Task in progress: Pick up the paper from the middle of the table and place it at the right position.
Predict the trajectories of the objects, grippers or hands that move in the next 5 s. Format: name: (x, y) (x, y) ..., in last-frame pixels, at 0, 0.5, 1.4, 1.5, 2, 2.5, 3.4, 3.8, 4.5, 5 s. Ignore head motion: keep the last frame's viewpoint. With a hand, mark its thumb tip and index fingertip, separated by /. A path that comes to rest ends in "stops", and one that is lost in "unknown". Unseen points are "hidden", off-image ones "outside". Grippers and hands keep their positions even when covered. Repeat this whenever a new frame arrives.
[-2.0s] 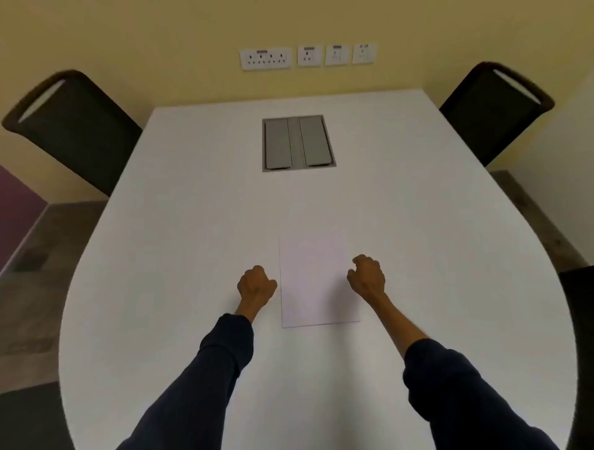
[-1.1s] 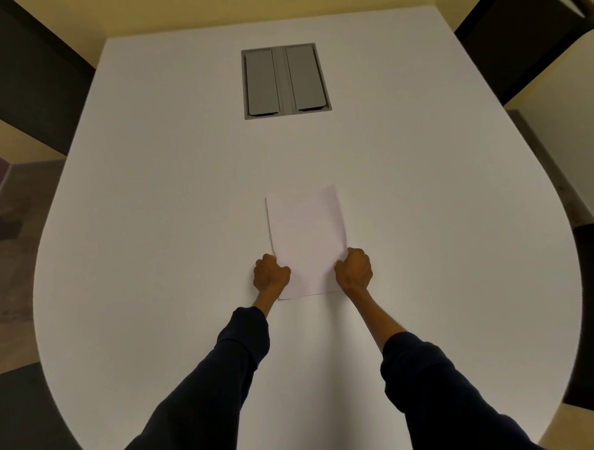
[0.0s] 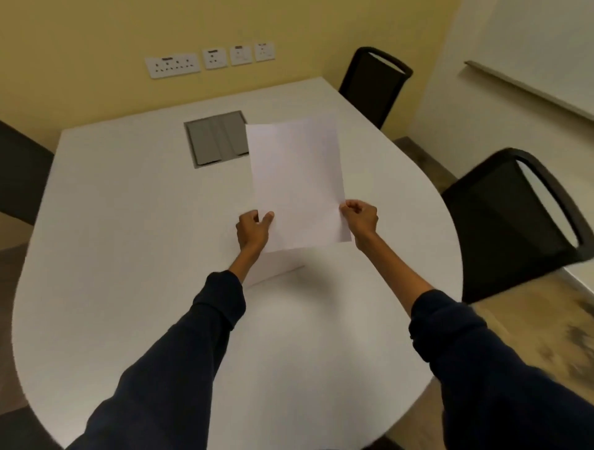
white sheet of paper: (298, 184) (389, 197) (506, 195) (503, 184) (472, 152) (456, 155) (411, 217) (404, 233) (397, 233) (391, 235)
left hand: (272, 215)/(257, 226) (352, 229)/(342, 245) (482, 226)/(483, 240) (484, 213)/(481, 226) (471, 179)/(475, 191) (479, 181)/(496, 191) (433, 237)/(450, 241) (427, 250)/(443, 252) (430, 241)/(401, 244) (433, 243)/(400, 243)
right hand: (343, 208)/(343, 207) (437, 235)/(433, 232) (558, 222)/(548, 220) (553, 207)/(546, 209) (513, 168)/(507, 172) (486, 154)/(486, 158) (430, 196)/(435, 195) (418, 211)/(414, 212) (424, 221)/(401, 211) (430, 230)/(397, 215)

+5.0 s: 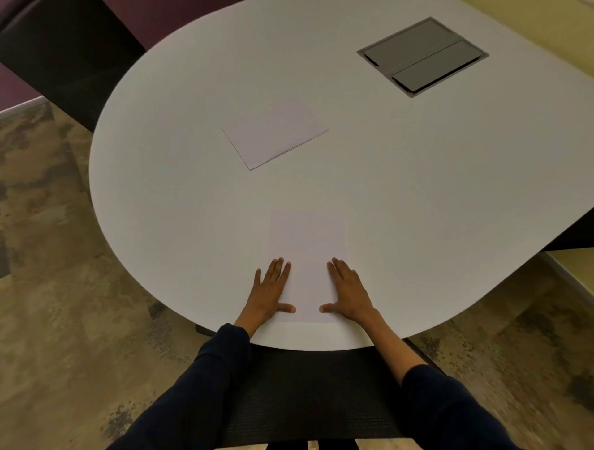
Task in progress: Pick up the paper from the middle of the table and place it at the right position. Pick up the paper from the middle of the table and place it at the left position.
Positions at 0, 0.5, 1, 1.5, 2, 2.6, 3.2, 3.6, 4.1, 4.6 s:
left hand: (297, 308)/(286, 261) (286, 285)/(268, 252) (135, 295)/(100, 272) outside outside outside (117, 62)/(127, 49) (175, 89)/(188, 78) (216, 112)/(223, 104) (231, 127)/(236, 117)
right hand: (319, 307)/(333, 260) (314, 289)/(327, 260) (190, 267)/(210, 248) outside/(46, 251) outside/(11, 199) (49, 113)/(86, 110) (136, 80)/(166, 91) (197, 118)/(215, 128) (241, 152)/(254, 164) (243, 154)/(260, 162)

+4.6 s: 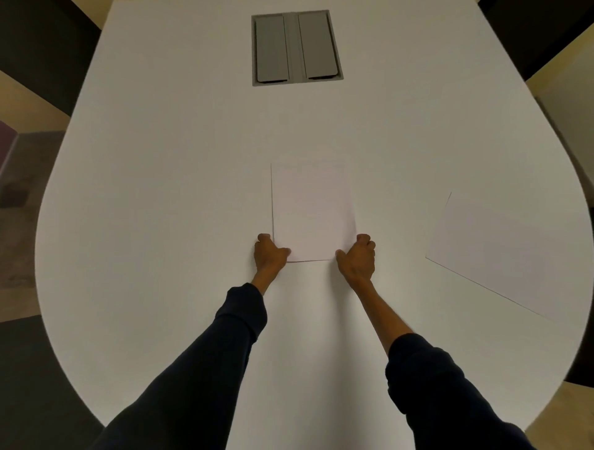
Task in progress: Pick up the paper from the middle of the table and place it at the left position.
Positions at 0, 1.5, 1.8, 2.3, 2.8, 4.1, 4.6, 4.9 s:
white sheet of paper: (313, 210) (320, 201) (324, 192) (311, 203) (319, 187) outside outside outside
left hand: (289, 251)/(269, 239) (277, 229)/(276, 229) (277, 226)/(276, 225) (269, 230)/(267, 231) (270, 220)/(269, 220) outside outside outside
right hand: (340, 254)/(359, 241) (342, 237)/(361, 233) (344, 228)/(359, 229) (346, 231)/(351, 233) (359, 222)/(358, 228) outside outside outside

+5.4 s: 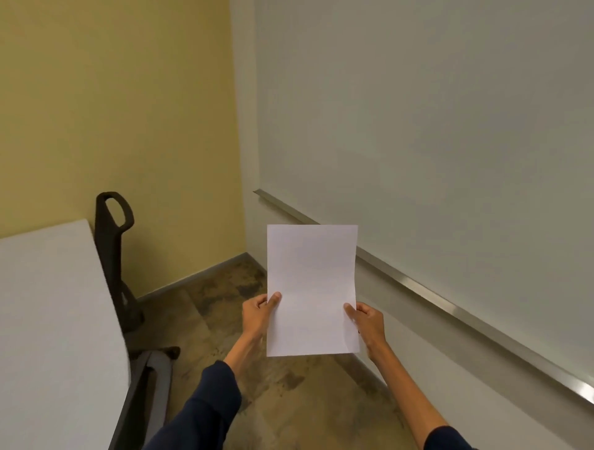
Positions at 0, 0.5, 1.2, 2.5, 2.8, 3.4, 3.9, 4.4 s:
white sheet of paper: (312, 289) (239, 227) (149, 192) (35, 243) (40, 260) (45, 274) stops
left hand: (280, 295)/(271, 312) (217, 236)/(216, 250) (131, 200)/(129, 208) (39, 254)/(45, 254) (43, 270)/(51, 268) (49, 281)/(55, 284) (62, 275)/(39, 287) (60, 280)/(36, 290)
right hand: (345, 306)/(353, 319) (266, 230)/(266, 233) (173, 191)/(175, 194) (57, 226)/(63, 228) (57, 245)/(59, 237) (55, 258)/(58, 255) (66, 262)/(38, 268) (66, 264)/(37, 268)

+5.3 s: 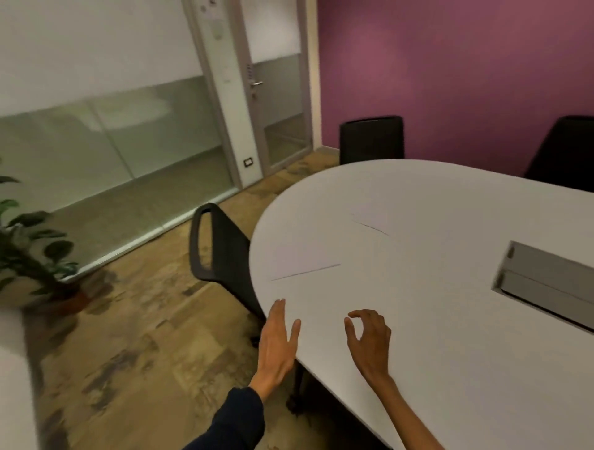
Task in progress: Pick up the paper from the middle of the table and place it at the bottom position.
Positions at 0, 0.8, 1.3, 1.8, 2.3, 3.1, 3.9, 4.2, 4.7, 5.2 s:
left hand: (298, 319)/(283, 298) (59, 296)/(31, 290) (48, 220)/(27, 216) (88, 175)/(78, 171) (156, 147)/(154, 142) (246, 121)/(248, 117) (324, 130)/(332, 130) (346, 144)/(350, 147) (373, 173)/(376, 175) (380, 198)/(392, 200)
right hand: (348, 323)/(349, 318) (117, 272)/(128, 259) (97, 202)/(107, 194) (123, 168)/(133, 162) (180, 145)/(188, 143) (259, 124)/(268, 125) (325, 145)/(331, 148) (340, 159)/(345, 163) (353, 185)/(357, 190) (359, 209)/(358, 219)

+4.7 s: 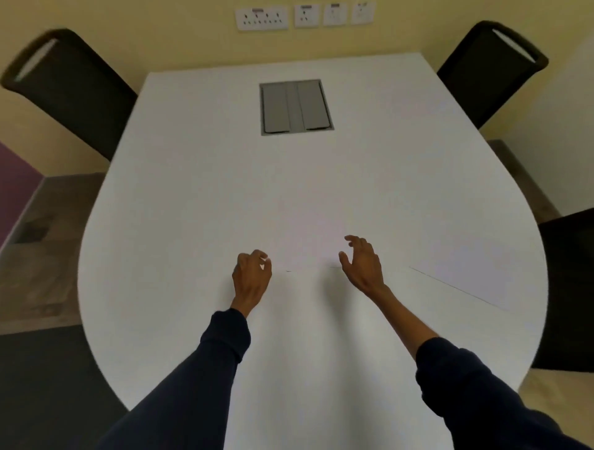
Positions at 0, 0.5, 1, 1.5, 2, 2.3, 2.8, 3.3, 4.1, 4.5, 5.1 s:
white sheet of paper: (312, 234) (312, 234) (312, 234) (310, 217) (313, 213) (306, 221) (287, 243) (199, 329) outside outside outside
left hand: (266, 262)/(265, 259) (286, 250)/(270, 241) (283, 255)/(274, 241) (283, 236)/(271, 242) (285, 225)/(284, 223) (279, 233)/(279, 233) (251, 277)/(244, 293) (137, 418)/(145, 411) outside outside outside
right hand: (343, 254)/(348, 240) (335, 256)/(348, 249) (329, 259)/(344, 247) (337, 249)/(337, 244) (339, 241)/(340, 242) (333, 236)/(339, 248) (323, 264)/(322, 261) (244, 355)/(244, 349) outside outside outside

